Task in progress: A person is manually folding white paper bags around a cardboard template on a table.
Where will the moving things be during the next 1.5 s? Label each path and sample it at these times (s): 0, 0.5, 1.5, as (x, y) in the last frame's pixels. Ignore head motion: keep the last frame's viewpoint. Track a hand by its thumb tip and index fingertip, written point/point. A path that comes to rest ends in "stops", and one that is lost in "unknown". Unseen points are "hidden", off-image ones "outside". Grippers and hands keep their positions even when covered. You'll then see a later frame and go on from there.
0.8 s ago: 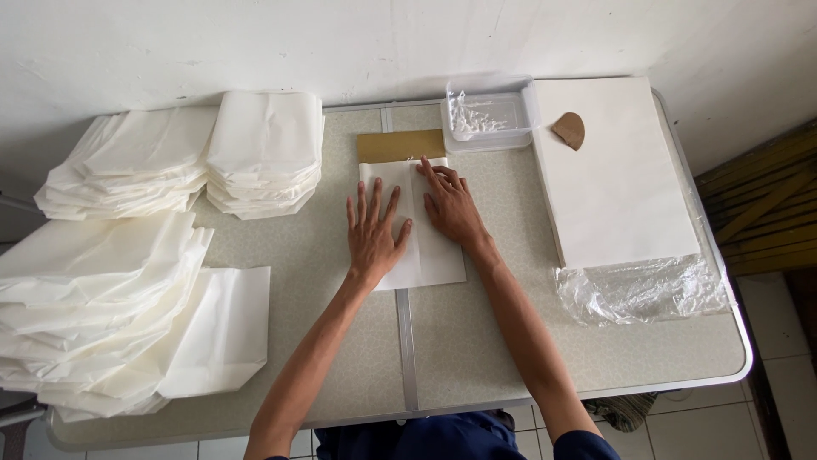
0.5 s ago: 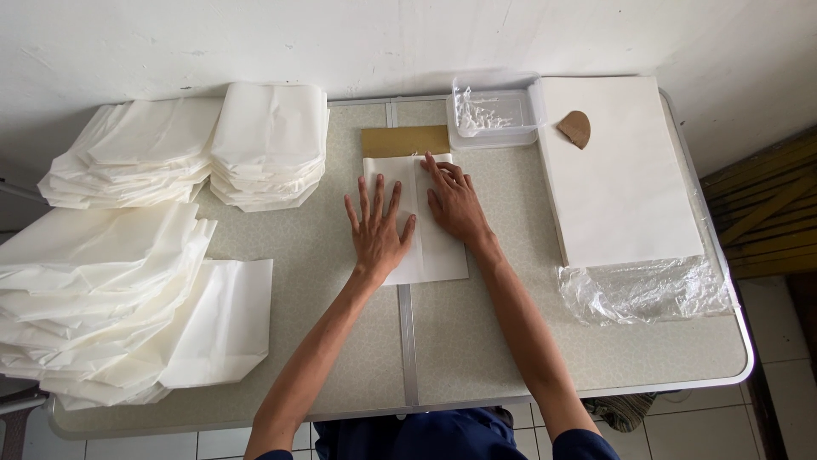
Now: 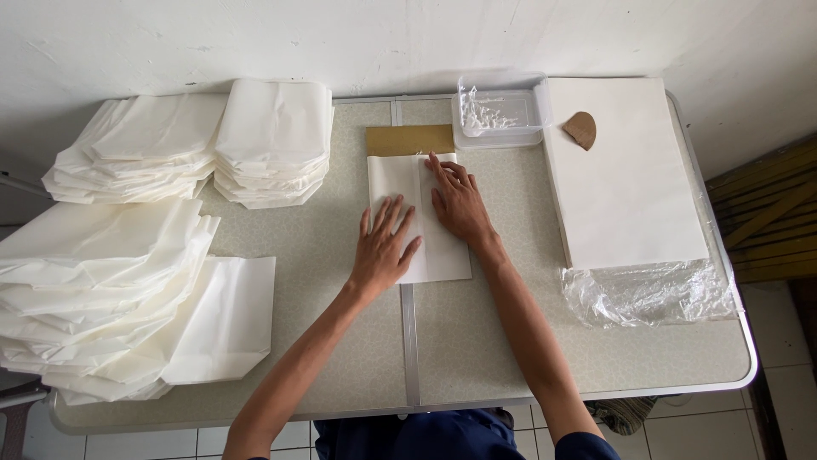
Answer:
left hand: (421, 238)/(415, 209) (416, 190)/(414, 160) (416, 193)/(412, 160)

